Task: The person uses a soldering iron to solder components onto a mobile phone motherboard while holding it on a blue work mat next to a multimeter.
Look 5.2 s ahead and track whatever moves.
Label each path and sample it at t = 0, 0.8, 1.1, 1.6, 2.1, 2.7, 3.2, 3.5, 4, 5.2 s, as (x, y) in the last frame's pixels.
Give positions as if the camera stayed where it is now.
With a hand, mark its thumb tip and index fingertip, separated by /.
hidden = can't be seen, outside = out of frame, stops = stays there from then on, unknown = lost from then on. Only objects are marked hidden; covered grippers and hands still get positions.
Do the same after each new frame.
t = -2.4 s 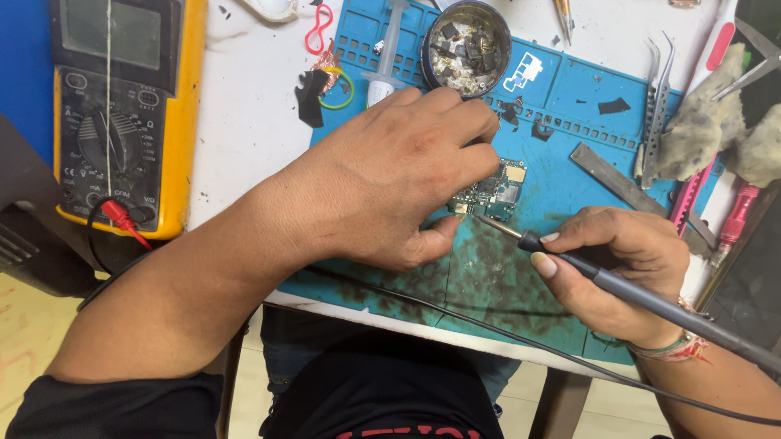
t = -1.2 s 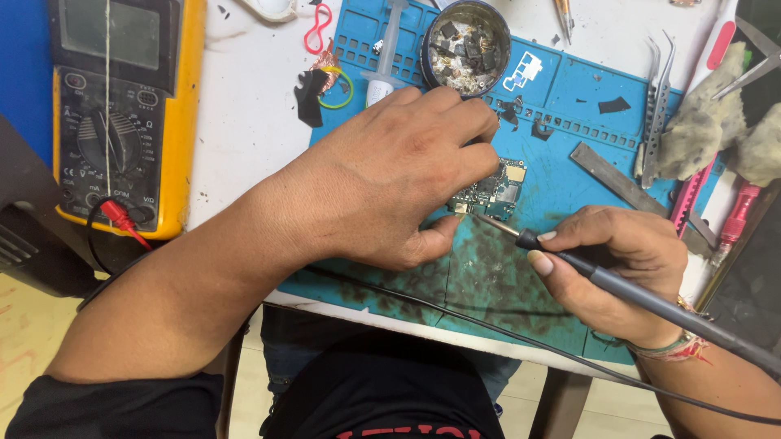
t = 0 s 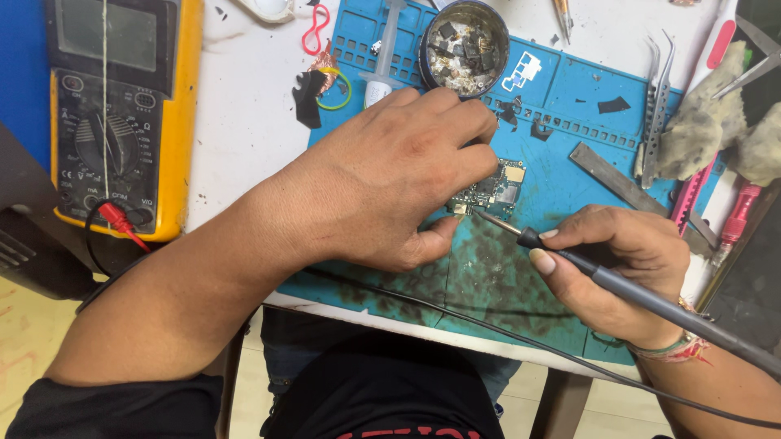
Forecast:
gray soldering iron: (621, 287) (622, 288) (622, 289) (626, 298) (628, 310) (620, 301) (613, 301) stops
right hand: (545, 253)/(557, 244) (544, 253)/(556, 245) (542, 253)/(556, 246) (549, 267)/(557, 262) (548, 274)/(559, 270) (544, 264)/(555, 254) (537, 266)/(548, 255) stops

